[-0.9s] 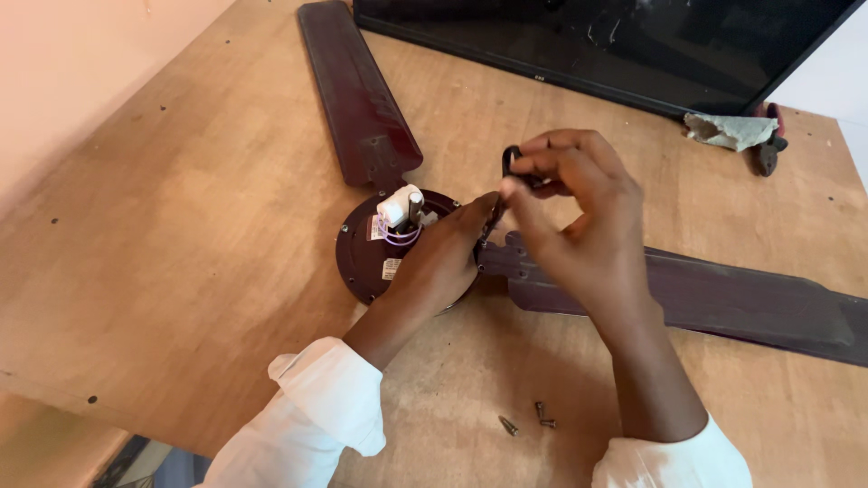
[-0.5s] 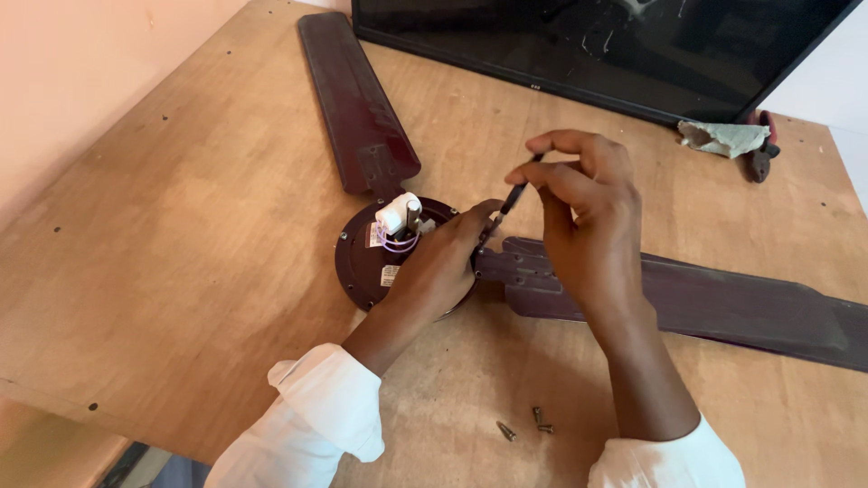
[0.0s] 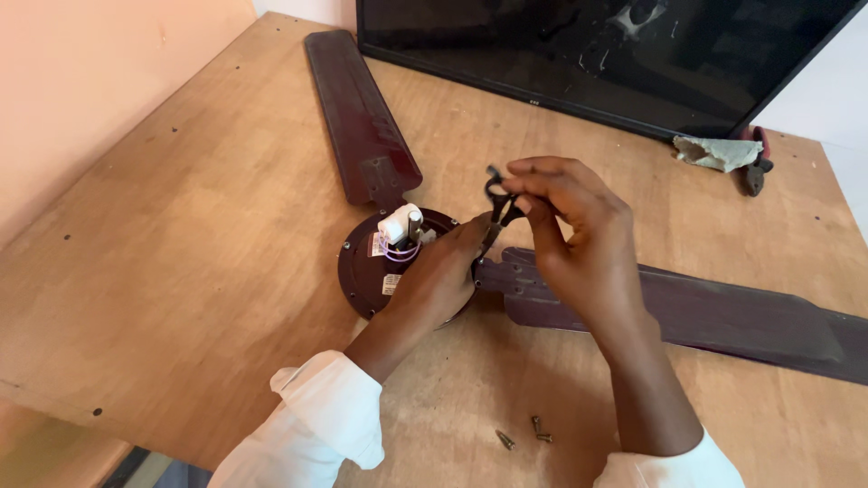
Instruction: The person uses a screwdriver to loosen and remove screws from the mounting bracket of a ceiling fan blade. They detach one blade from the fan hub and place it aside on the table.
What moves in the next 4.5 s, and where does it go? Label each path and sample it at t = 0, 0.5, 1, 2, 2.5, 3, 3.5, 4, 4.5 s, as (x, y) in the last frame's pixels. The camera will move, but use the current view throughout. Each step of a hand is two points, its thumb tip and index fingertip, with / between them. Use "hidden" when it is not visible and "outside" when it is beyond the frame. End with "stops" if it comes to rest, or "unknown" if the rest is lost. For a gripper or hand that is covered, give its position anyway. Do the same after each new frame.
right hand: (526, 195)/(506, 178) (514, 218)/(508, 185) (555, 210)/(508, 187) (503, 221)/(505, 202) (532, 198)/(507, 193) (525, 196)/(512, 169) (528, 211)/(521, 180) (543, 194)/(505, 174) (517, 202)/(510, 183)

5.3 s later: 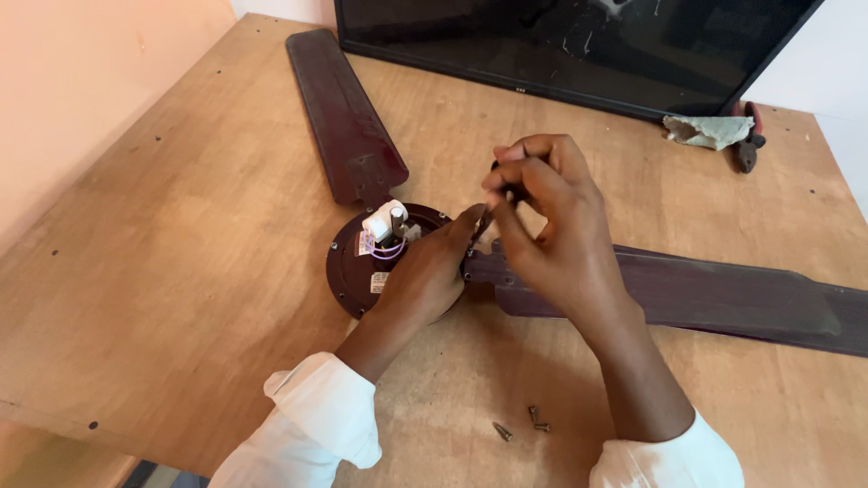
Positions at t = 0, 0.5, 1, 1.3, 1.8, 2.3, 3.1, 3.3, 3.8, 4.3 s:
black-handled scissors: (491, 203) (497, 215) (501, 213) (500, 201) (543, 219) (608, 212) (610, 223) (614, 225) (703, 262) (759, 227)
maroon fan blade: (658, 290) (658, 290) (658, 290) (658, 290) (658, 290) (658, 290) (658, 290) (658, 290) (660, 294) (681, 293)
small metal screw: (469, 252) (469, 254) (470, 254) (470, 254) (482, 249) (506, 309) (545, 409) (551, 408) (567, 408) (567, 408)
left hand: (452, 267)/(479, 205) (450, 269)/(481, 204) (453, 269)/(478, 207) (451, 268)/(484, 217) (481, 252)/(492, 210) (516, 288)/(545, 260) (541, 422)/(571, 399) (544, 421)/(566, 393) (522, 341)/(522, 261) (516, 321)/(511, 253)
right hand: (495, 194)/(491, 183) (528, 193)/(502, 190) (523, 210)/(483, 188) (530, 252)/(478, 234) (595, 211)/(552, 216) (635, 171)/(609, 174) (637, 194)/(610, 196) (645, 202)/(621, 200) (752, 241)/(738, 226) (810, 184)/(790, 181)

